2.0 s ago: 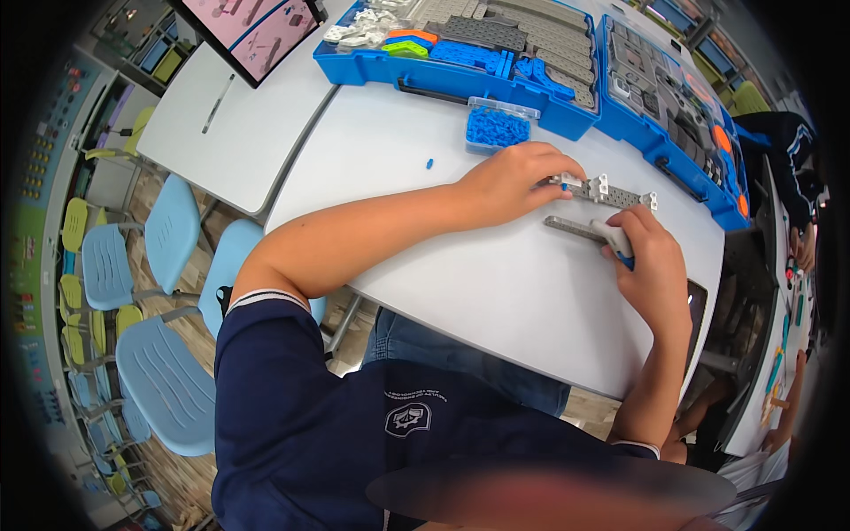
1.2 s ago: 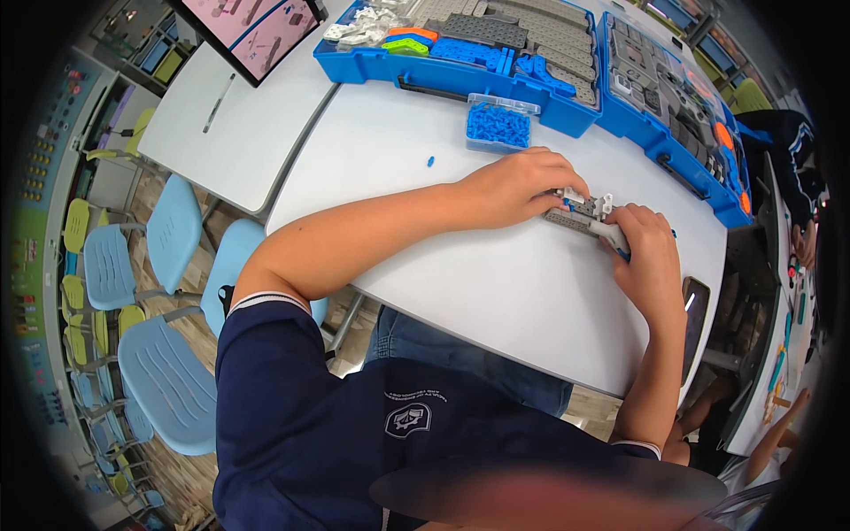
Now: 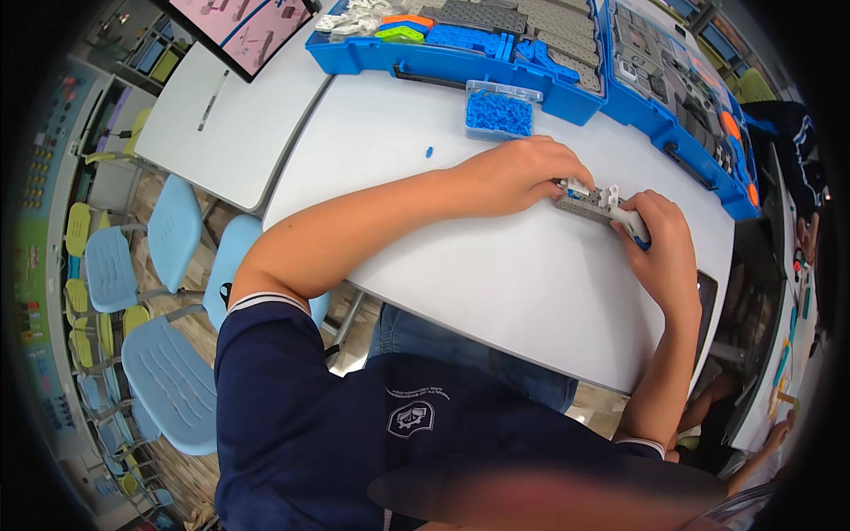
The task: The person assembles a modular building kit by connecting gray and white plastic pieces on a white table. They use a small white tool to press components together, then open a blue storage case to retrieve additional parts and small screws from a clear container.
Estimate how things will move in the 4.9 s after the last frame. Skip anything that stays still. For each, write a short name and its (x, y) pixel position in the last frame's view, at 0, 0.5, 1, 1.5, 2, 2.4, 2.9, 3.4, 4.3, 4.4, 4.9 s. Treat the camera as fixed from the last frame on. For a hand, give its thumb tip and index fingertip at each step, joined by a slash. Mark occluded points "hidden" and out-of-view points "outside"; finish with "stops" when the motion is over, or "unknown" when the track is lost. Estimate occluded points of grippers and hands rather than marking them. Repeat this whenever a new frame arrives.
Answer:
gray beam assembly with white connectors: (606, 202) (608, 200) (607, 199) (606, 199) (607, 199) (606, 201) (602, 201) (602, 200) (599, 190) stops
white pliers with blue handles: (635, 226) (639, 224) (638, 222) (639, 222) (633, 225) (632, 227) (631, 225) (634, 223) (682, 206) (681, 201) (671, 215)
left hand: (556, 192)/(586, 185) (556, 190)/(586, 185) (558, 191)/(587, 185) (558, 199)/(587, 185) (554, 200)/(586, 182) (552, 214)/(582, 184) (569, 214)/(581, 189) (566, 215)/(578, 190) (547, 196)/(562, 173) (541, 189)/(556, 168) (543, 185)/(559, 162)
right hand: (623, 225)/(632, 210) (628, 226)/(637, 209) (631, 223)/(635, 206) (631, 223)/(636, 206) (625, 229)/(633, 211) (622, 228)/(629, 212) (627, 229)/(628, 207) (632, 229)/(634, 207) (660, 219)/(681, 189) (657, 204)/(678, 184) (643, 245)/(655, 199)

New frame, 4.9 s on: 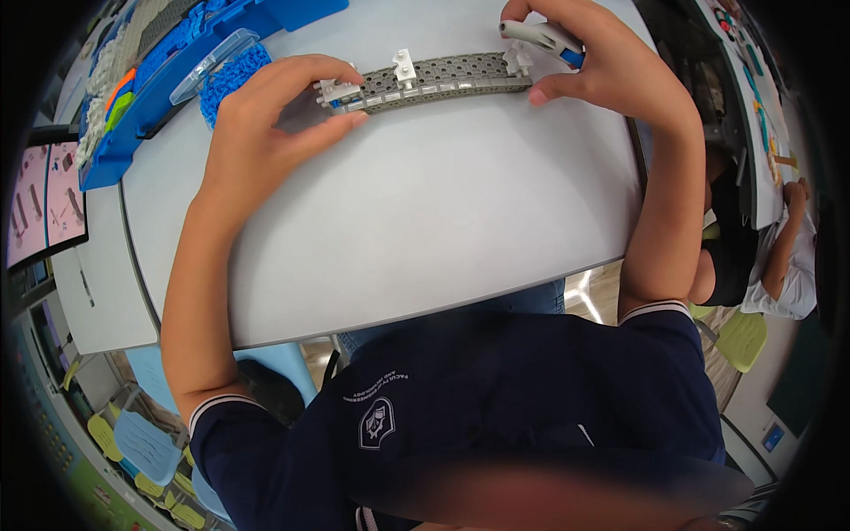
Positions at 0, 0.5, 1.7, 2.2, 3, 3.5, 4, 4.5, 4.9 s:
gray beam assembly with white connectors: (425, 69) (423, 71) (456, 146) (463, 165) (446, 138) stops
long gray perforated plate: (432, 96) (428, 92) (463, 115) (476, 145) (465, 156) stops
white pliers with blue handles: (550, 40) (546, 51) (568, 42) (575, 71) (582, 79) stops
left hand: (354, 115)/(351, 77) (351, 126)/(355, 74) (387, 164)/(383, 132) (396, 214)/(390, 126) (374, 204)/(368, 151) stops
right hand: (534, 95)/(515, 32) (515, 85)/(531, 56) (532, 91)/(538, 79) (542, 120)/(560, 105) (557, 128)/(538, 108) (561, 127)/(553, 110) (560, 129)/(559, 116) (560, 134)/(571, 121) (555, 130)/(568, 119)

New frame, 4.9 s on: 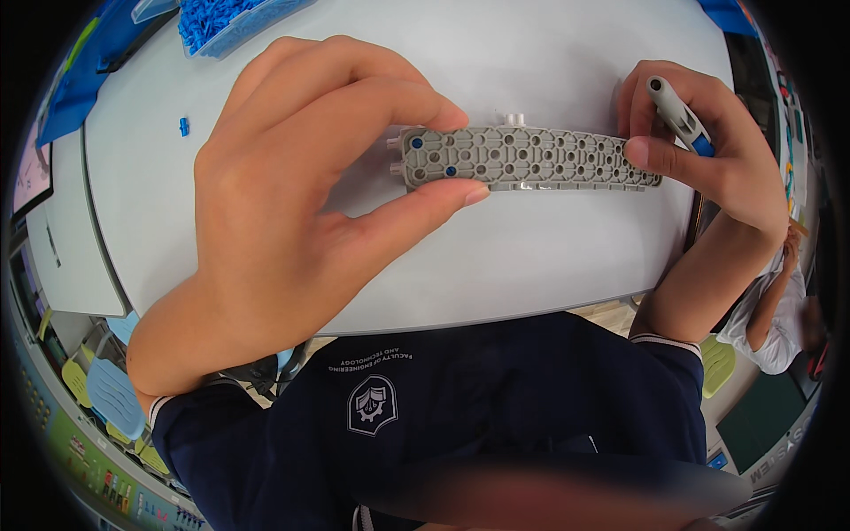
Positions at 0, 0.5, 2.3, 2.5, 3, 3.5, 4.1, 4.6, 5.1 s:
gray beam assembly with white connectors: (523, 129) (526, 131) (524, 181) stops
white pliers with blue handles: (681, 118) (679, 110) (675, 187) (667, 181) (665, 175) (698, 223) (620, 170) (613, 165) (606, 149)
left hand: (416, 191)/(432, 125) (415, 192)/(436, 127) (388, 193)/(397, 129) (387, 196)/(395, 131) (392, 187)/(398, 124) (397, 177)/(410, 121) (411, 175)/(426, 120) (407, 177)/(420, 122) (415, 171)/(427, 119)
right hand: (632, 154)/(649, 148) (627, 156)/(649, 147) (620, 183)/(640, 152) (619, 175)/(642, 161) (617, 168)/(643, 163) (632, 197)/(633, 135) (567, 187)/(580, 140) (565, 181)/(584, 139) (568, 173)/(571, 122)

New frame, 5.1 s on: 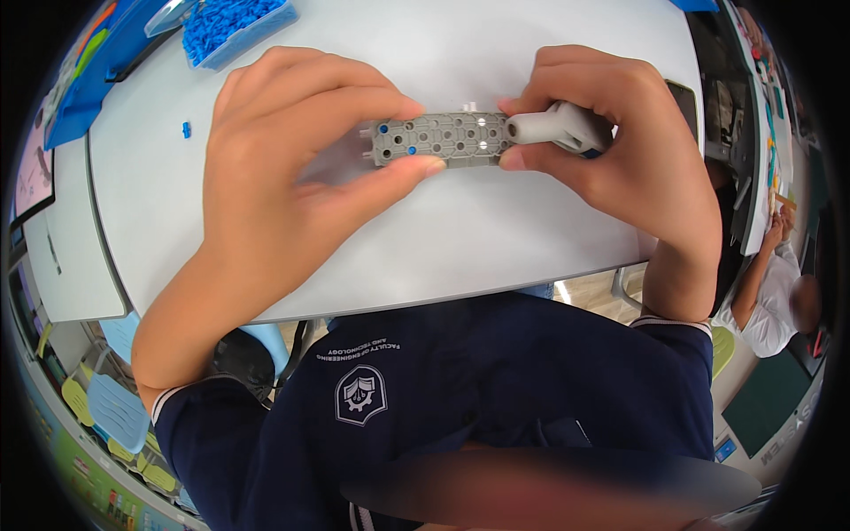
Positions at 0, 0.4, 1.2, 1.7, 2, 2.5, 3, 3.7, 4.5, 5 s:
gray beam assembly with white connectors: (485, 161) (484, 137) (471, 150) (458, 87) (443, 46) (476, 29) (497, 22) (499, 27) (481, 23) (476, 22)
long gray perforated plate: (494, 134) (493, 134) (479, 147) (461, 108) (449, 62) (480, 45) (506, 37) (506, 44) (487, 41) (478, 36)
white pliers with blue handles: (564, 127) (483, 154) (476, 183) (656, 93) (643, 30) (621, 27) (567, 54) (560, 54) (567, 72) (495, 221)
left hand: (391, 160)/(396, 112) (415, 191)/(419, 105) (394, 170)/(384, 111) (372, 132)/(358, 93) (381, 122)/(357, 43) (393, 107)/(362, 24) (400, 86)/(408, 43) (406, 93)/(413, 63) (407, 97)/(393, 37) (382, 71)/(372, 12)
right hand: (532, 154)/(528, 106) (519, 159)/(477, 116) (511, 174)/(459, 134) (524, 55)/(544, 13) (565, 23)/(580, 0) (582, 34)/(578, 4) (549, 54)/(540, 5) (548, 55)/(539, 14) (543, 58)/(525, 20) (461, 165)/(467, 91)

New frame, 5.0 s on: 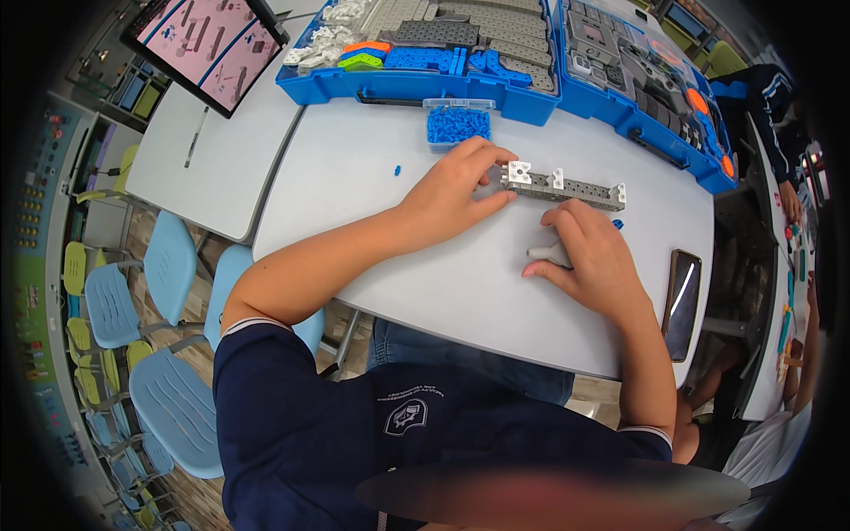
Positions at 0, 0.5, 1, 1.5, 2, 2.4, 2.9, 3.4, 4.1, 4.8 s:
long gray perforated plate: (566, 196) (565, 195) (565, 197) (564, 198) (563, 199) (561, 197) (556, 197) (538, 197) (531, 194) (561, 197)
small gray square plate: hidden hidden hidden hidden hidden (542, 76) (557, 162) hidden hidden (532, 215)
left hand: (508, 199)/(516, 161) (505, 197)/(515, 149) (505, 196)/(516, 150) (506, 195)/(512, 160) (503, 196)/(511, 161) (502, 198)/(512, 165) (505, 200)/(514, 162) (503, 203)/(511, 166) (491, 203)/(505, 164) (494, 210)/(502, 159)
right hand: (532, 273)/(551, 226) (530, 269)/(543, 232) (551, 248)/(546, 235) (549, 249)/(538, 235) (542, 90)/(535, 61) (539, 78)/(543, 73) (564, 163)/(554, 149) (544, 217)/(540, 209) (536, 221)/(532, 209) (663, 53)/(662, 46)

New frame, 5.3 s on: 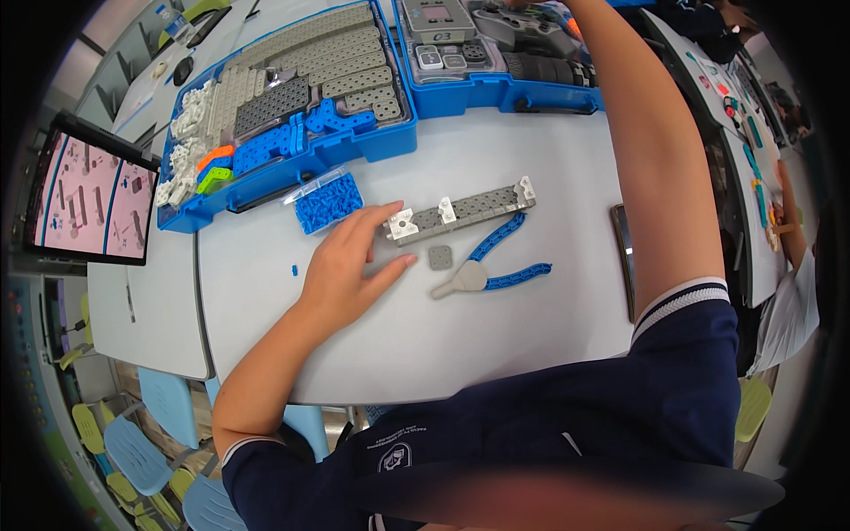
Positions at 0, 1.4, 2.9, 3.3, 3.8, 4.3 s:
left hand: (407, 263)/(399, 206) (401, 260)/(396, 205) (393, 263)/(388, 210) (394, 265)/(388, 211) (392, 264)/(390, 214) (391, 255)/(388, 211)
right hand: outside (495, 6)/outside (573, 13)/(572, 16) (576, 8)/(568, 3) outside (627, 85)/(640, 29)

